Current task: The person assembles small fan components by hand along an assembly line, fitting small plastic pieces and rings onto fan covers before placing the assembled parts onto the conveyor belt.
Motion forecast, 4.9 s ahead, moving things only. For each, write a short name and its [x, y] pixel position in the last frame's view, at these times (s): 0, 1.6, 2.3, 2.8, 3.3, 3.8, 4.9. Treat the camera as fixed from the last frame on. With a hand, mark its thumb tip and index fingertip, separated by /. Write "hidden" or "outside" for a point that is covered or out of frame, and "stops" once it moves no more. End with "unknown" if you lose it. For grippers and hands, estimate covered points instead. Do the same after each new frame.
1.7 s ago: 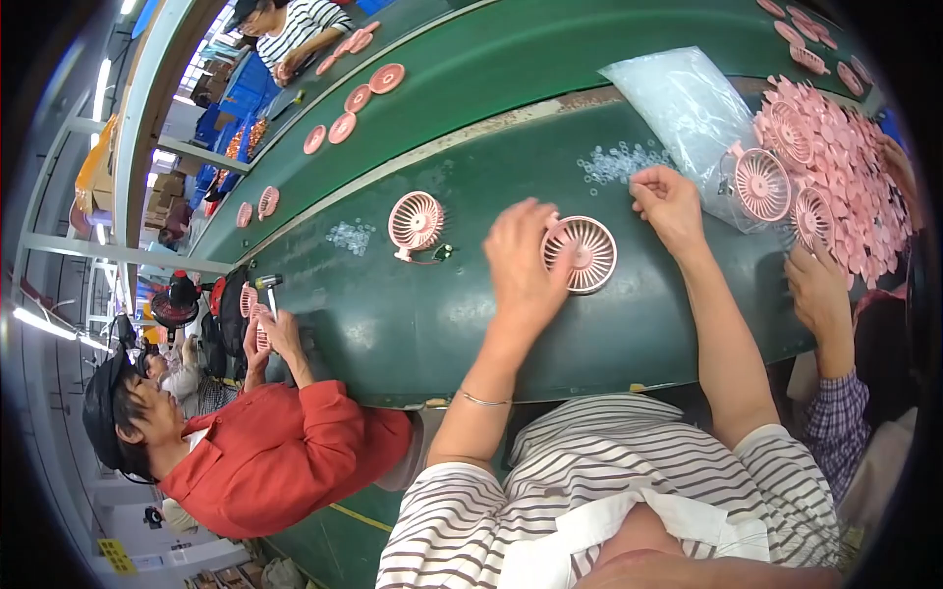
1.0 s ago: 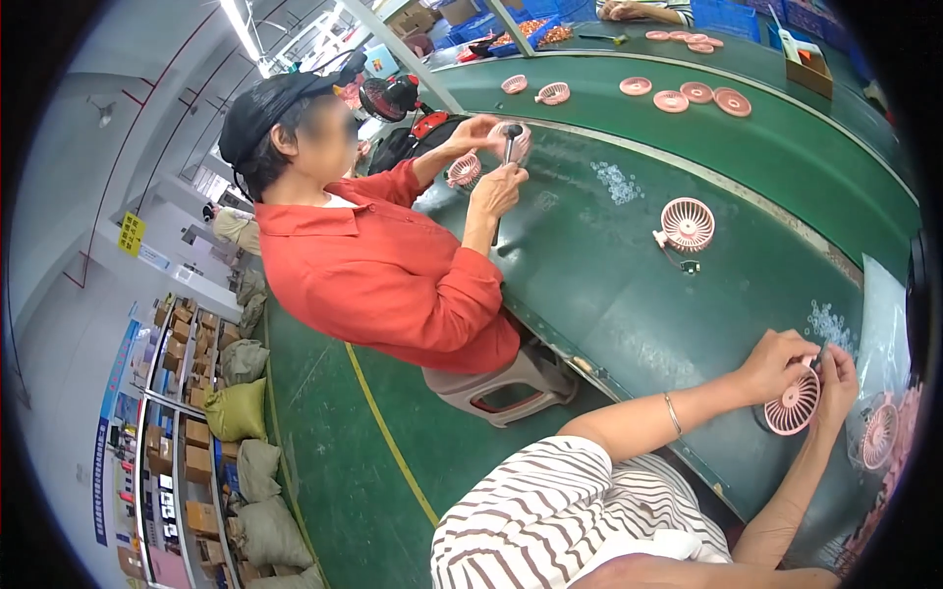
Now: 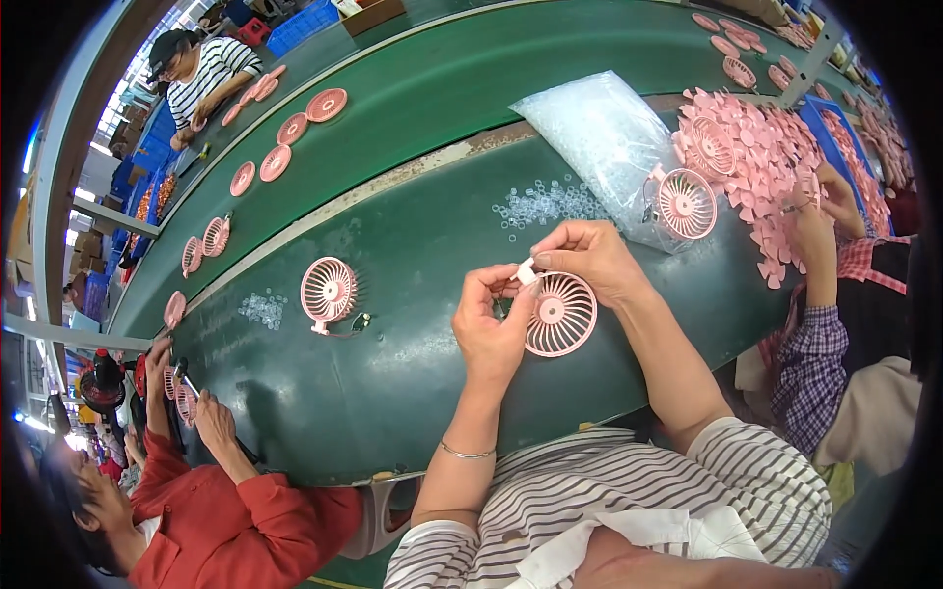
pink fan cover: [556, 312] [653, 163] stops
pink fan cover: [329, 289] [329, 289] [329, 294] [453, 278] [471, 275] [534, 285] [552, 314]
left hand: [532, 286]/[512, 269] [599, 155]/[581, 143] [367, 278]/[352, 278] [425, 265]/[389, 256] [445, 265]/[437, 265] [508, 269]/[491, 255] [534, 283]/[522, 260]
right hand: [539, 258]/[538, 252] [568, 219]/[574, 206] [576, 192]/[573, 191] [574, 200]/[564, 193] [567, 206]/[559, 198] [575, 217]/[570, 206] [535, 257]/[533, 252]

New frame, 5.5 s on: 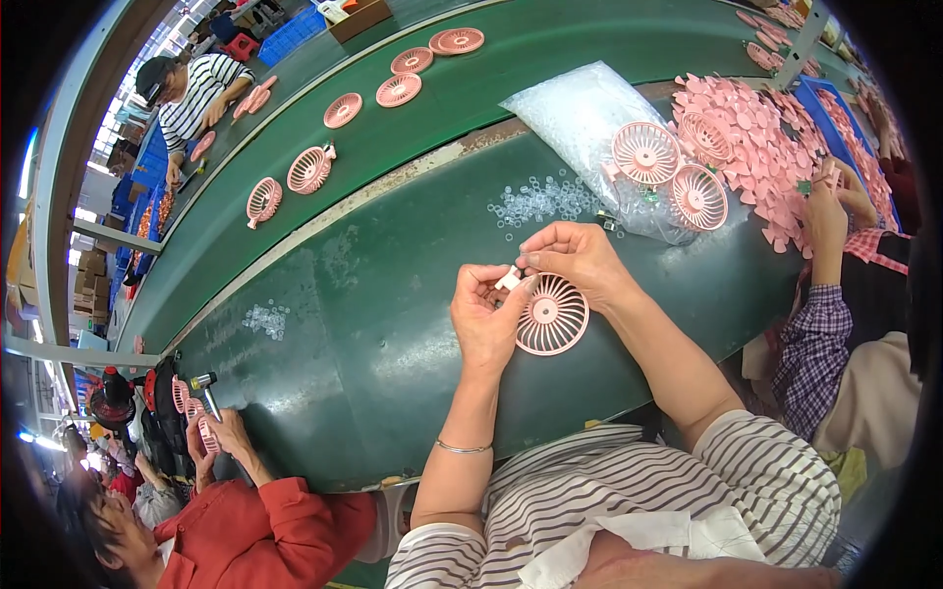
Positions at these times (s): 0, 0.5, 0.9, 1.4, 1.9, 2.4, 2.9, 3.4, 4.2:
pink fan cover: [548, 314] [554, 315] [555, 315] [540, 314] [543, 313] [549, 317] [542, 314] [495, 243] [723, 151]
pink fan cover: [309, 169] [309, 169] [309, 169] [309, 169] [309, 169] [309, 169] [309, 169] [309, 169] [398, 124]
pink fan cover: [264, 200] [264, 200] [264, 200] [264, 200] [264, 200] [264, 200] [264, 200] [264, 200] [355, 144]
left hand: [531, 280]/[505, 271] [536, 282]/[511, 275] [538, 282]/[506, 275] [513, 279]/[483, 250] [525, 280]/[496, 259] [534, 282]/[515, 266] [520, 279]/[503, 270] [469, 211]/[459, 202] [405, 144]/[396, 135]
right hand: [530, 258]/[526, 250] [530, 263]/[528, 258] [532, 262]/[529, 260] [522, 269]/[516, 260] [524, 262]/[514, 243] [531, 263]/[522, 251] [537, 244]/[522, 241] [573, 217]/[574, 211] [561, 244]/[566, 234]

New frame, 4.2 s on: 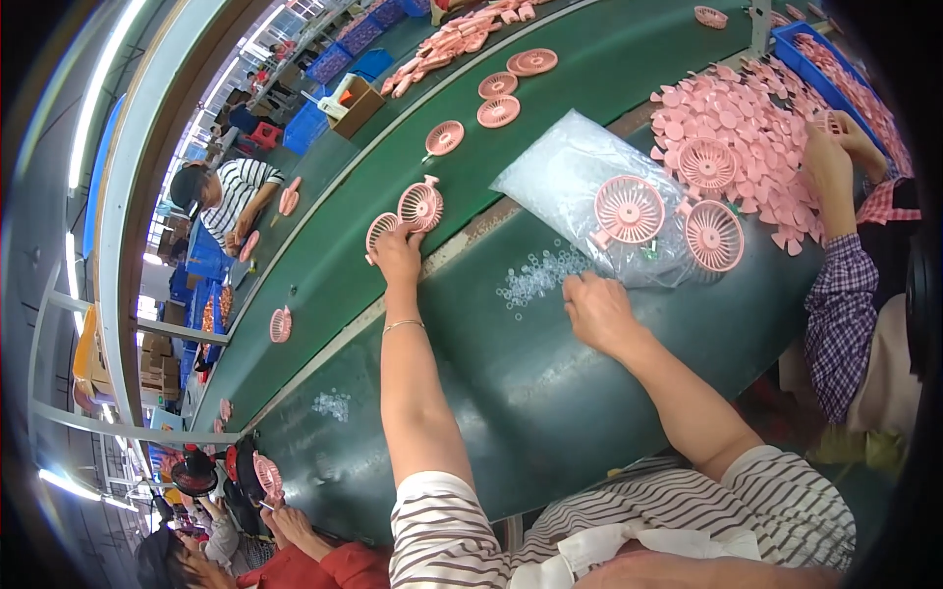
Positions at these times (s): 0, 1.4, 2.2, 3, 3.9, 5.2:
pink fan cover: [420, 206] [566, 374] [683, 175] stops
pink fan cover: [385, 234] [374, 421] [374, 421] [508, 396] [562, 389] [553, 381]
left hand: [424, 232]/[415, 225] [542, 352]/[530, 331] [561, 218]/[538, 202] [474, 381]/[453, 358] [537, 363]/[519, 354] [528, 358]/[503, 338]
right hand: [572, 305]/[576, 294] [550, 296]/[549, 292] [557, 279]/[548, 280] [547, 300]/[543, 298] [534, 337]/[531, 334] [526, 336]/[515, 333]

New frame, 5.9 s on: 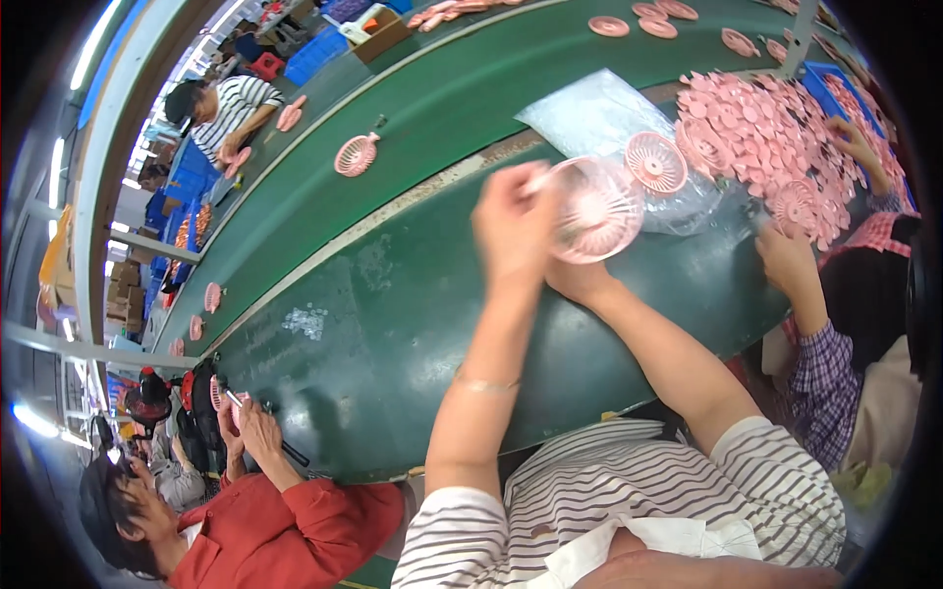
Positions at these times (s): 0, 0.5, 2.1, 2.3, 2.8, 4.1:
pink fan cover: [355, 155] [365, 142] [529, 317] [525, 317] [509, 321] [677, 102]
left hand: [546, 188]/[530, 177] [368, 164]/[349, 149] [510, 293]/[498, 274] [515, 294]/[484, 268] [509, 302]/[486, 287] [509, 245]/[511, 236]
right hand: [521, 251]/[521, 217] [530, 250]/[535, 242] [532, 260]/[533, 256] [535, 263]/[534, 256] [527, 276]/[529, 269] [541, 250]/[537, 245]

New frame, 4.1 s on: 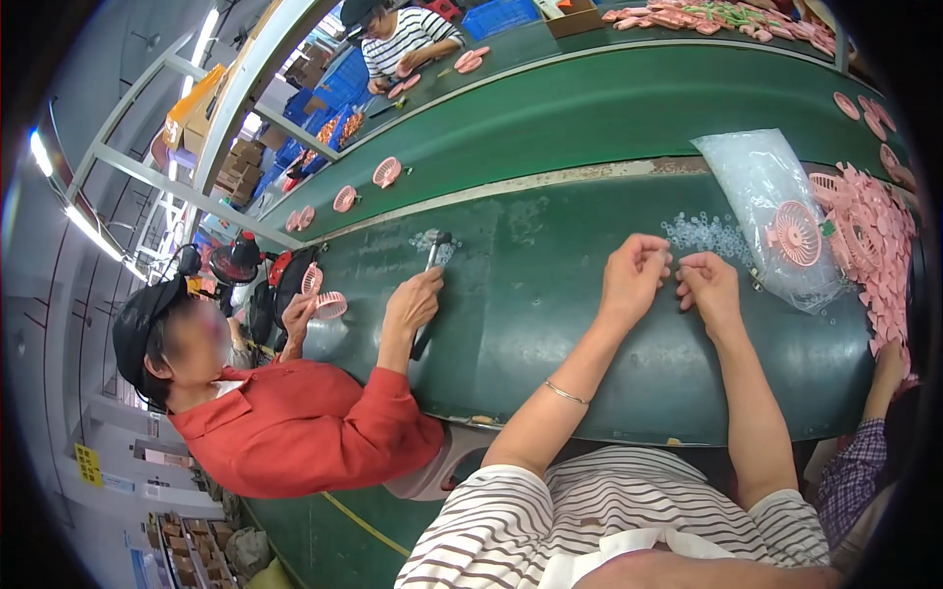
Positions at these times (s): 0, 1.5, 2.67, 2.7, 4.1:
left hand: [663, 249]/[666, 243] [660, 220]/[662, 205] [651, 241]/[680, 233] [655, 242]/[684, 236] [639, 239]/[656, 231]
right hand: [683, 267]/[681, 262] [640, 310]/[643, 306] [629, 331]/[631, 326] [628, 332]/[630, 327] [627, 345]/[627, 342]

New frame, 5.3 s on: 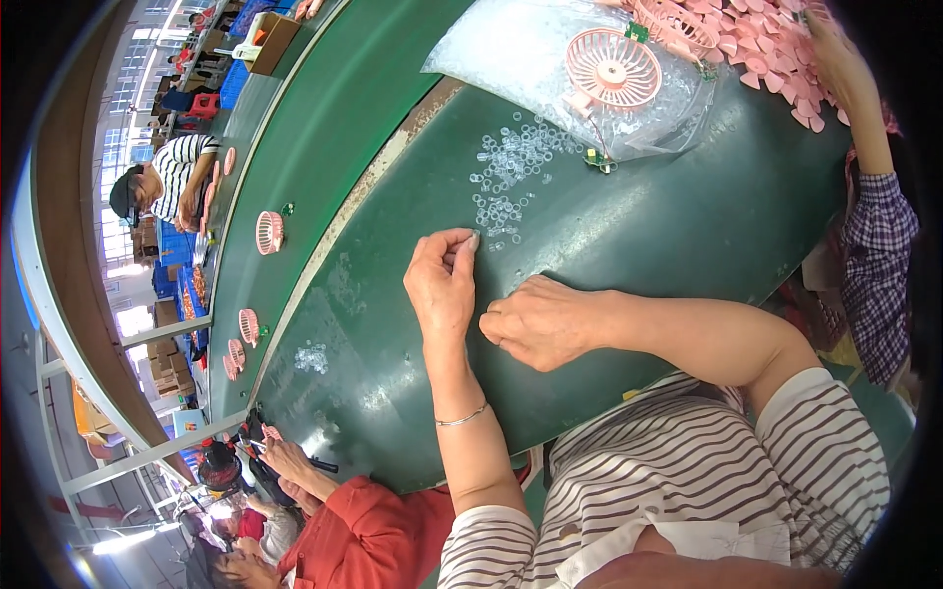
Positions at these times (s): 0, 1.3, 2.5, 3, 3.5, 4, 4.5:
pink fan cover: [270, 231] [310, 253] [379, 429] [402, 401] [448, 408] [455, 417] [451, 433]
left hand: [469, 244]/[465, 234] [330, 237]/[327, 254] [476, 301]/[453, 281] [423, 299]/[418, 275] [475, 277]/[462, 282] [484, 290]/[466, 256] [486, 298]/[469, 268]
right hand: [516, 340]/[514, 335] [511, 317]/[510, 314] [491, 273]/[489, 269] [485, 265]/[482, 258] [509, 226]/[509, 222] [502, 215]/[499, 212] [500, 223]/[499, 219]

